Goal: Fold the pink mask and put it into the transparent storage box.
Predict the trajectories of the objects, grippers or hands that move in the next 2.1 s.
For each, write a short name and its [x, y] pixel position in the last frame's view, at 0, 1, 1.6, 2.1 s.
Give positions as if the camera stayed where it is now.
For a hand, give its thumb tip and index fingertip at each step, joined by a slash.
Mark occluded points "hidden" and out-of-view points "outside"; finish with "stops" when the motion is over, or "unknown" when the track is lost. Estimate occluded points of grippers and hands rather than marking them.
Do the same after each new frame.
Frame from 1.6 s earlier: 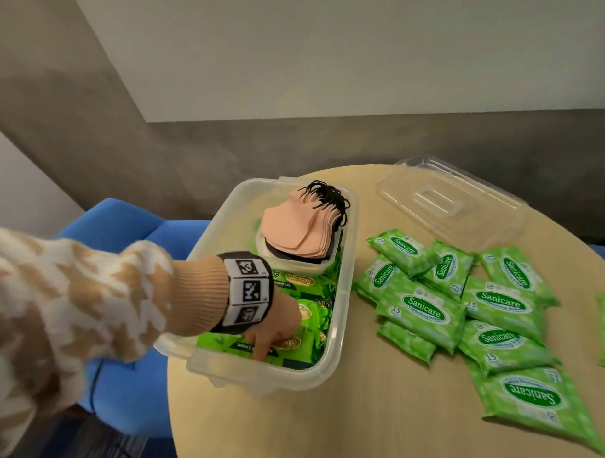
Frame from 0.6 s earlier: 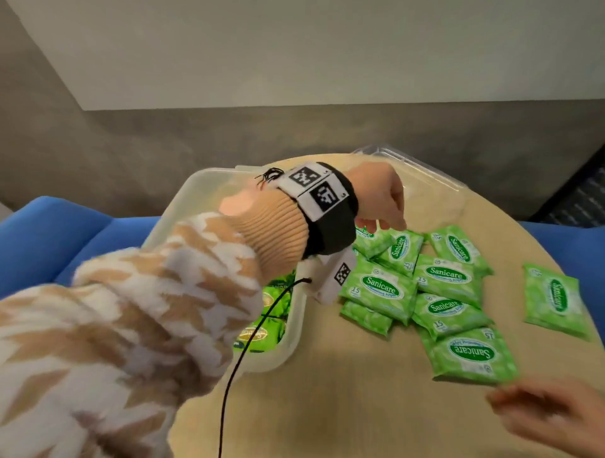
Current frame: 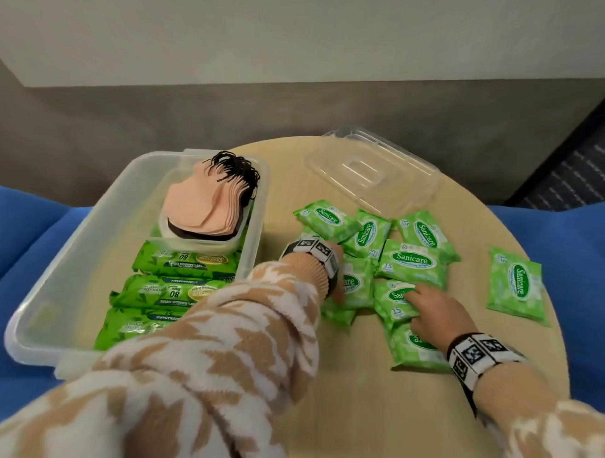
green Sanicare wipe packs: [352, 283] [358, 290] [314, 211] [150, 255]
green Sanicare wipe packs: [406, 321] [439, 361] [422, 380] [184, 174]
left hand: [345, 285]/[333, 267] [369, 302]/[340, 282] [331, 224]/[335, 218] [123, 272]/[160, 234]
right hand: [420, 329]/[409, 310] [433, 381]/[432, 350] [416, 395]/[402, 354] [175, 217]/[164, 189]

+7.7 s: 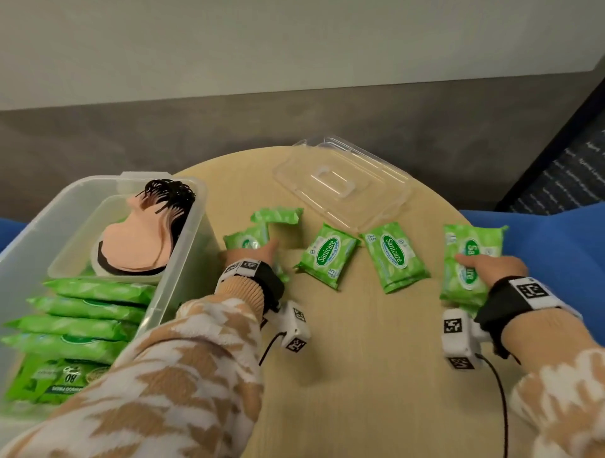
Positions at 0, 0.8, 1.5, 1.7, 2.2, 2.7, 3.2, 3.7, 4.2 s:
green Sanicare wipe packs: [248, 243] [275, 197] [296, 206] [328, 250] [332, 260] outside outside outside outside
green Sanicare wipe packs: [470, 263] [424, 240] [399, 261] [387, 266] [388, 268] [192, 249] [45, 338] [27, 371] [79, 364]
left hand: [277, 240]/[242, 259] [290, 192]/[253, 196] [314, 210]/[296, 216] [345, 254]/[325, 251] [360, 265]/[332, 260] [6, 211]/[37, 224] outside outside/[8, 259] [34, 313]/[44, 265]
right hand: [453, 256]/[482, 271] [408, 235]/[415, 229] [373, 250]/[399, 259] [363, 252]/[384, 259] [363, 258]/[358, 258] [120, 260]/[116, 236] [4, 405]/[7, 319] outside/[7, 326] [6, 413]/[78, 304]

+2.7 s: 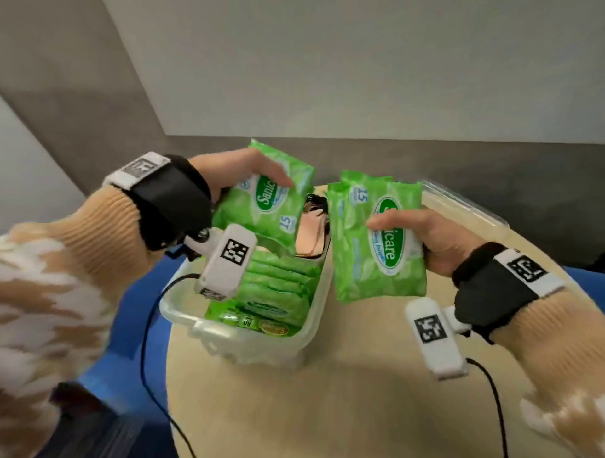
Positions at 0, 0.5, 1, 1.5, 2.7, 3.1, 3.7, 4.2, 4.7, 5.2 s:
clear plastic box lid: [460, 208] [460, 208] [460, 208] [460, 208] [460, 208] hidden hidden hidden [256, 194] [262, 271]
green Sanicare wipe packs: [268, 195] [188, 263] [196, 279] [198, 295] hidden hidden hidden [193, 293] stops
green Sanicare wipe packs: [380, 236] [234, 288] [228, 304] [247, 312] hidden hidden hidden [265, 319] stops
left hand: [289, 194]/[287, 206] [214, 252]/[182, 221] [225, 240]/[221, 231] [241, 268]/[237, 240] unknown
right hand: [369, 229]/[350, 218] [241, 319]/[239, 266] [224, 322]/[236, 271] [243, 323]/[268, 268] unknown

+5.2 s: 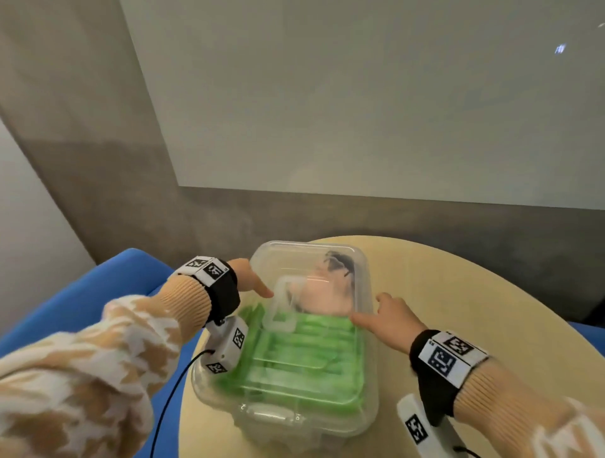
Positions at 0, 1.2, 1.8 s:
clear plastic box lid: [295, 330] [306, 342] [302, 341]
left hand: [273, 297]/[253, 279] [308, 340]/[322, 260] [307, 347]/[323, 266]
right hand: [350, 314]/[374, 300] [338, 261]/[335, 268] [344, 259]/[338, 244]

